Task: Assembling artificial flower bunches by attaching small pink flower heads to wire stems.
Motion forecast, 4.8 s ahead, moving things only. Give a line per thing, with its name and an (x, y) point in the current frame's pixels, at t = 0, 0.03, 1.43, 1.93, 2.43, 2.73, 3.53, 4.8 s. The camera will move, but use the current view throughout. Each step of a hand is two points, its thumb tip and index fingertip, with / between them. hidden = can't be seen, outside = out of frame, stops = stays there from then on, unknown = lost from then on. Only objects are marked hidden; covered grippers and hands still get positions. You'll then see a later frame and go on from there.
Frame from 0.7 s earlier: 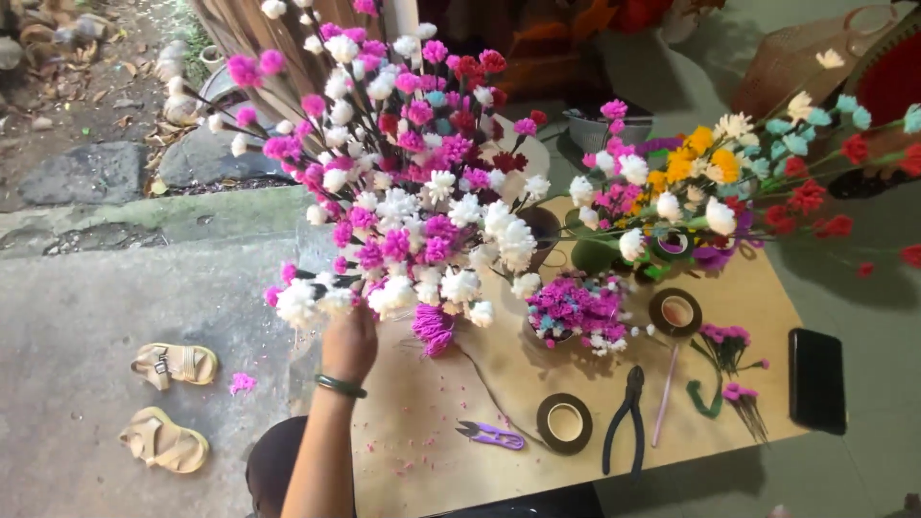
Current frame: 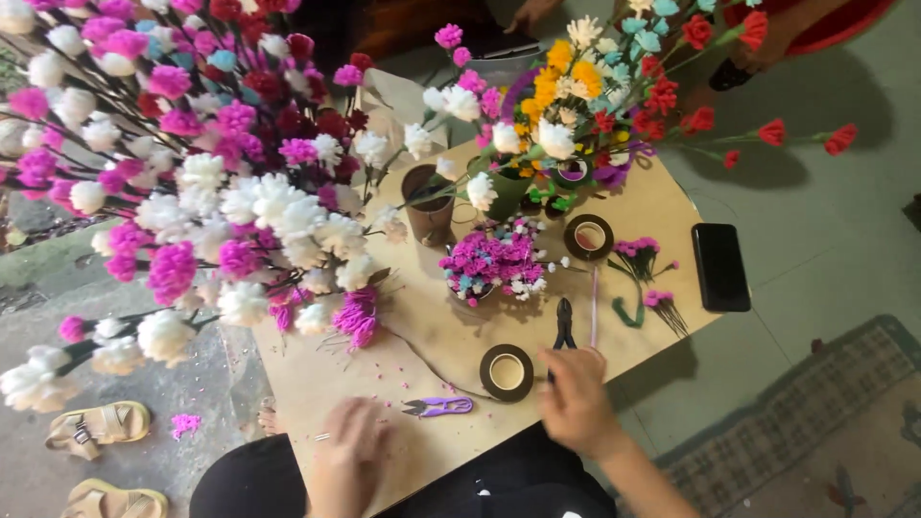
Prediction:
small pink flower head on wire: hidden hidden hidden hidden hidden (551, 274) (399, 355) (396, 372)
left hand: (386, 431)/(373, 406) (404, 430)/(392, 406) (392, 431)/(377, 394) (390, 440)/(370, 404) (386, 439)/(366, 405) (393, 432)/(375, 396) (406, 374)/(405, 374) (411, 388)/(425, 374)
right hand: (547, 389)/(542, 349) (533, 393)/(532, 347) (677, 296)/(676, 287) (567, 283)/(565, 267) (551, 282)/(544, 271) (561, 279)/(557, 270) (430, 362)/(417, 346) (427, 409)/(422, 418)

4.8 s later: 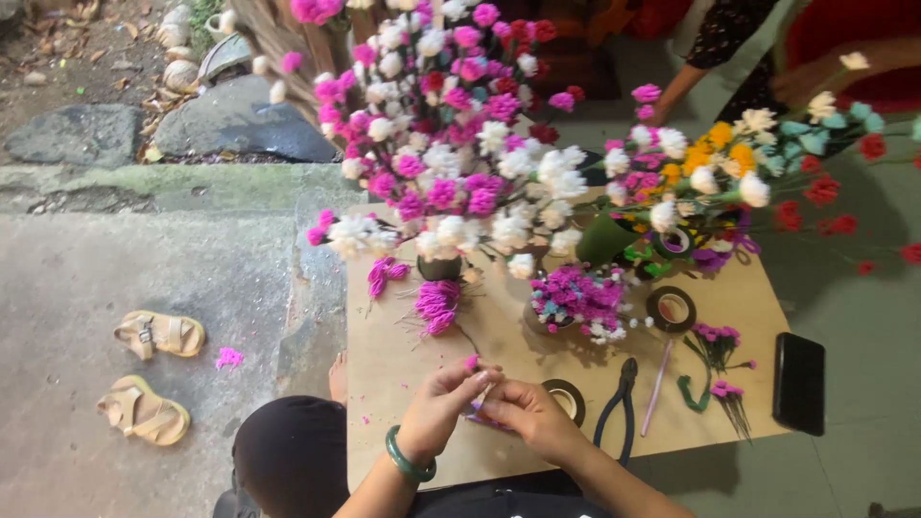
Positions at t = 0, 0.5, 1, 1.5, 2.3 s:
small pink flower head on wire: (471, 363) (382, 380) (375, 388) (420, 390) (451, 413)
left hand: (481, 381)/(496, 374) (396, 390)/(413, 384) (389, 402)/(400, 388) (431, 408)/(443, 399) (458, 424)/(468, 416)

